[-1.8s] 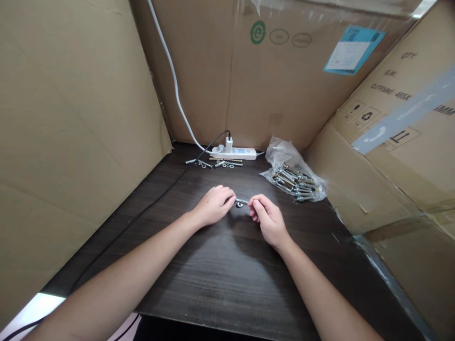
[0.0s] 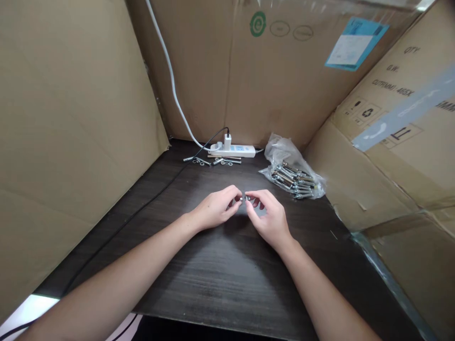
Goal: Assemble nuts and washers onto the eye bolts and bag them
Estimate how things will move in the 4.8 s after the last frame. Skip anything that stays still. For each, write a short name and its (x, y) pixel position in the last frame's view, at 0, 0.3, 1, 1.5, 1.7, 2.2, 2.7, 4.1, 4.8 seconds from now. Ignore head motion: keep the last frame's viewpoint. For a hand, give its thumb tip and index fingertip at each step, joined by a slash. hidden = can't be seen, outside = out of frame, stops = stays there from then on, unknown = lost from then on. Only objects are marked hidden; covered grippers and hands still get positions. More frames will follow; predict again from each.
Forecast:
steel bolt with sleeve: (240, 199) (241, 201) (239, 204) (239, 204) (239, 203) (240, 204) (239, 204) (247, 202) (248, 205)
left hand: (239, 204)/(241, 203) (242, 207)/(242, 206) (244, 208)/(239, 210) (245, 208)/(240, 209) (245, 208)/(240, 209) (244, 209)/(239, 209) (244, 209)/(239, 209) (248, 207)/(247, 201) (242, 204)/(242, 204)
right hand: (250, 204)/(245, 196) (248, 206)/(243, 199) (245, 207)/(243, 203) (247, 209)/(240, 202) (245, 208)/(244, 204) (248, 208)/(244, 201) (246, 209)/(249, 210) (249, 201)/(249, 207) (246, 205)/(248, 212)

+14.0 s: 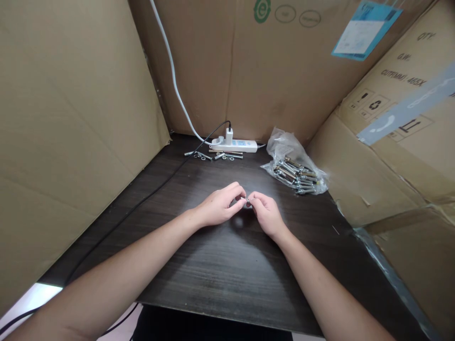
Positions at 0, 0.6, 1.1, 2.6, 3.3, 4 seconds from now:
steel bolt with sleeve: (249, 201) (248, 200) (249, 201) (287, 173) (304, 172) hidden
left hand: (245, 202)/(245, 203) (242, 204)/(248, 201) (242, 205)/(248, 201) (236, 196)/(238, 198) (234, 198)/(238, 198) (232, 197)/(238, 194)
right hand: (251, 199)/(252, 209) (250, 199)/(253, 208) (251, 199)/(254, 208) (286, 179)/(283, 175) (307, 171)/(303, 168) (242, 159)/(240, 156)

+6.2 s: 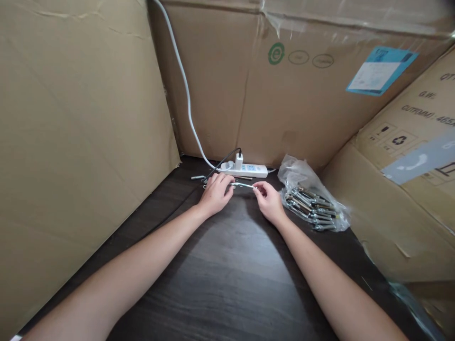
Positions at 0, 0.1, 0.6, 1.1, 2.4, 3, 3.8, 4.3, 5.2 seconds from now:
long steel bolt: (245, 186) (244, 187) (243, 193) (241, 196) (222, 189) (224, 189) (232, 201) (233, 201) (238, 203)
steel bolt sleeve: (231, 184) (231, 185) (236, 189) (237, 194) (221, 188) (223, 189) (231, 201) (231, 201) (235, 205)
flat steel washer: hidden hidden hidden hidden (241, 190) (246, 199) (252, 214) (253, 213) (245, 203)
left hand: (232, 188)/(235, 185) (233, 188)/(236, 186) (240, 194)/(241, 191) (244, 201)/(245, 199) (230, 188)/(228, 204) (231, 188)/(229, 203) (242, 201)/(230, 213) (243, 201)/(231, 213) (244, 206)/(232, 213)
right hand: (256, 190)/(253, 188) (254, 191)/(252, 189) (250, 197)/(247, 195) (246, 203)/(243, 192) (242, 191)/(243, 190) (237, 194)/(234, 190) (249, 215)/(247, 208) (252, 216)/(254, 213) (250, 207)/(248, 205)

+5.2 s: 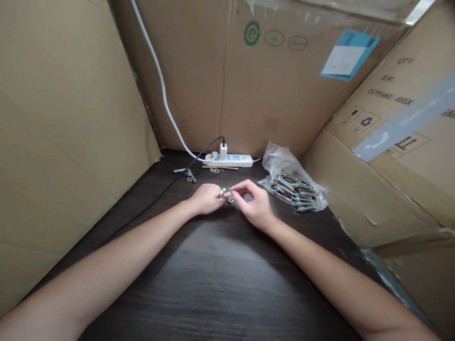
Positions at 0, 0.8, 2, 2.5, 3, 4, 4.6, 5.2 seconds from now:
small steel lock washer: hidden hidden (232, 195) (226, 193) (225, 195) (224, 189) (224, 189) (226, 196)
right hand: (233, 194)/(232, 193) (235, 194)/(230, 191) (236, 197)/(235, 198) (231, 194)/(223, 193) (231, 199)/(219, 191) (234, 200)/(227, 192) (235, 199)/(232, 196) (232, 201)/(226, 195)

